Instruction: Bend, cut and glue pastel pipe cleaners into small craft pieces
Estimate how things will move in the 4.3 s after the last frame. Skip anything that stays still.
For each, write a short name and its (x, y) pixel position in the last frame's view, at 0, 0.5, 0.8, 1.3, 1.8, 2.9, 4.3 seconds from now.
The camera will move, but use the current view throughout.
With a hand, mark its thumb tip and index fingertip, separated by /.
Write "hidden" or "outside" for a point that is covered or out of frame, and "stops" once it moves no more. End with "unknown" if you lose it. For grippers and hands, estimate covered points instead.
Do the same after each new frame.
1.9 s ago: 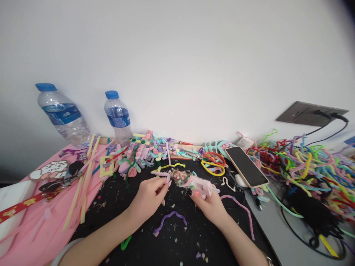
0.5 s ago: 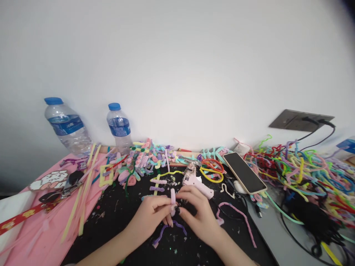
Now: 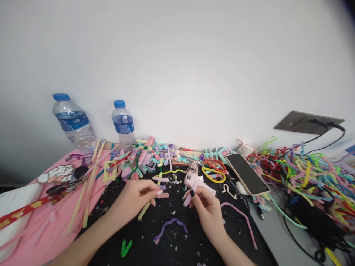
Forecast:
yellow pipe cleaner figure with pastel crossbars: (158, 186) (158, 186) (158, 186) (158, 193) (159, 192) (166, 191) (163, 199)
short pink and blue pipe cleaner piece: (158, 195) (156, 195) (159, 199) (157, 201) (161, 188) (168, 192) (167, 202)
folded pink-lilac pipe cleaner piece: (190, 195) (189, 195) (189, 196) (189, 196) (190, 196) (173, 197) (177, 205)
left hand: (161, 190)/(159, 198) (147, 179)/(142, 188) (155, 194)/(155, 191) (155, 193)/(151, 188) (156, 189)/(155, 179) (164, 191)/(165, 180) (165, 203)/(168, 181)
right hand: (191, 192)/(188, 201) (189, 192)/(187, 198) (189, 193)/(187, 200) (190, 193)/(187, 199) (190, 191)/(188, 197) (177, 202)/(172, 202) (177, 207)/(174, 207)

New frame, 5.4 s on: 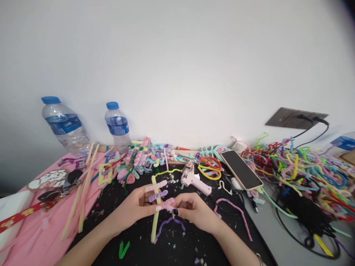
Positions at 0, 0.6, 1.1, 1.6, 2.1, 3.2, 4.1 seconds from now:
yellow pipe cleaner figure with pastel crossbars: (159, 199) (160, 203) (162, 206) (162, 207) (163, 207) (169, 194) (170, 194)
short pink and blue pipe cleaner piece: (164, 205) (166, 211) (165, 214) (164, 217) (165, 216) (167, 201) (167, 201)
folded pink-lilac pipe cleaner piece: (171, 210) (177, 223) (176, 227) (175, 230) (175, 232) (177, 216) (177, 215)
left hand: (163, 205)/(165, 183) (167, 210)/(171, 189) (166, 215)/(171, 194) (166, 219)/(172, 197) (167, 219)/(172, 198) (166, 202)/(163, 203) (168, 206)/(166, 208)
right hand: (172, 214)/(172, 213) (170, 215)/(170, 218) (167, 214)/(173, 219) (167, 217)/(169, 220) (167, 217)/(169, 219) (173, 201)/(173, 205) (173, 202)/(172, 209)

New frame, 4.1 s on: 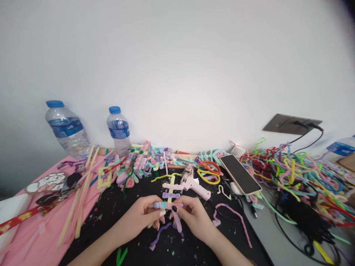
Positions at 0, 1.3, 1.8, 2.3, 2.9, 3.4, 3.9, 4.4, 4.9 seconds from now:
yellow pipe cleaner figure with pastel crossbars: (170, 198) (168, 202) (168, 199) (168, 202) (158, 186) stops
short pink and blue pipe cleaner piece: (167, 205) (167, 211) (168, 207) (167, 211) (161, 193) stops
folded pink-lilac pipe cleaner piece: (177, 219) (177, 224) (178, 220) (178, 224) (170, 202) stops
scissors with red and yellow handles: (209, 173) (209, 173) (209, 173) (209, 173) (209, 173) (206, 170) (199, 158) (190, 161) (190, 161)
left hand: (168, 211)/(166, 212) (167, 209)/(166, 216) (165, 207)/(167, 211) (166, 210)/(166, 215) (156, 194)/(157, 201) stops
right hand: (173, 206)/(171, 213) (173, 210)/(170, 216) (172, 206)/(171, 213) (171, 210)/(170, 215) (217, 173)/(208, 165) (209, 175)/(206, 168) (204, 162)/(196, 155) (212, 158)/(209, 158) (210, 162)/(209, 160)

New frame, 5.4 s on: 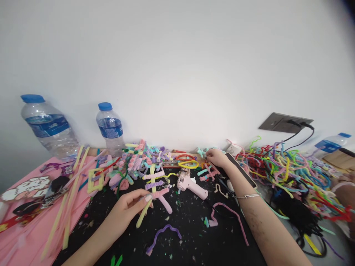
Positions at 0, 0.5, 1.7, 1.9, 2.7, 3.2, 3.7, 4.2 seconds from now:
yellow pipe cleaner figure with pastel crossbars: (154, 188) (154, 188) (161, 200) (162, 201) (161, 201) (162, 203) (157, 195) (155, 196)
short pink and blue pipe cleaner piece: (156, 194) (157, 194) (160, 209) (161, 210) (161, 210) (161, 212) (158, 203) (156, 203)
folded pink-lilac pipe cleaner piece: (166, 205) (166, 205) (170, 224) (169, 222) (171, 223) (172, 227) (167, 217) (165, 216)
left hand: (151, 195)/(153, 204) (151, 195)/(151, 205) (159, 209)/(159, 214) (159, 209)/(159, 215) (159, 209)/(159, 214) (160, 211)/(160, 217) (155, 202)/(152, 210) (152, 204)/(152, 205)
right hand: (209, 159)/(207, 160) (209, 157)/(206, 155) (165, 207)/(168, 215) (164, 208)/(164, 215) (164, 209)/(165, 214) (162, 213)/(166, 218) (191, 187)/(192, 175) (197, 189)/(194, 175)

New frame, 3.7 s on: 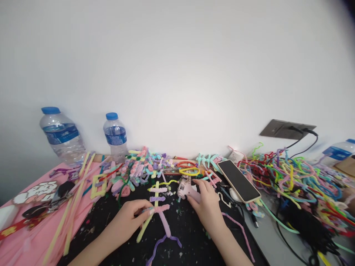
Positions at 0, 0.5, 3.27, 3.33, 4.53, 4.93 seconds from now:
long pink pipe cleaner: hidden (79, 195) hidden hidden (165, 174) (175, 175)
right hand: (192, 195)/(192, 182) (198, 197)/(195, 182) (182, 167)/(178, 172) (182, 167)/(179, 172) (165, 180)/(162, 177) (180, 174)/(177, 176)

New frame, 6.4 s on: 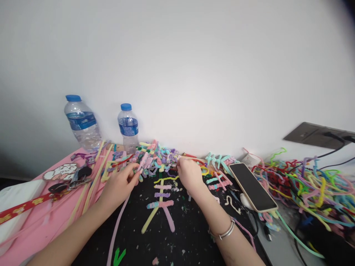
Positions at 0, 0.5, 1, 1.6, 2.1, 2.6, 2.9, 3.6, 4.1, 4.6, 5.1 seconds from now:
long pink pipe cleaner: (121, 213) (129, 190) stops
short thin lilac pipe cleaner: (186, 157) (187, 156) (176, 164) (165, 196) (172, 214) (172, 219) (175, 213) (176, 216) (174, 219) (178, 212) (175, 211)
left hand: (140, 173)/(142, 169) (137, 170)/(145, 167) (142, 172)/(152, 168) (160, 185)/(159, 195) (165, 204)/(156, 219) (165, 220)/(160, 232) (168, 216)/(160, 227) (168, 220)/(157, 230) (166, 237)/(155, 244) (171, 222)/(165, 231) (169, 223)/(162, 236)
right hand: (181, 165)/(178, 166) (196, 151)/(195, 156) (192, 171)/(191, 172) (181, 204)/(177, 205) (170, 215)/(173, 216) (170, 217)/(168, 222) (173, 211)/(172, 217) (171, 218)/(175, 221) (164, 228)/(170, 230) (170, 213)/(177, 221) (168, 215)/(172, 220)

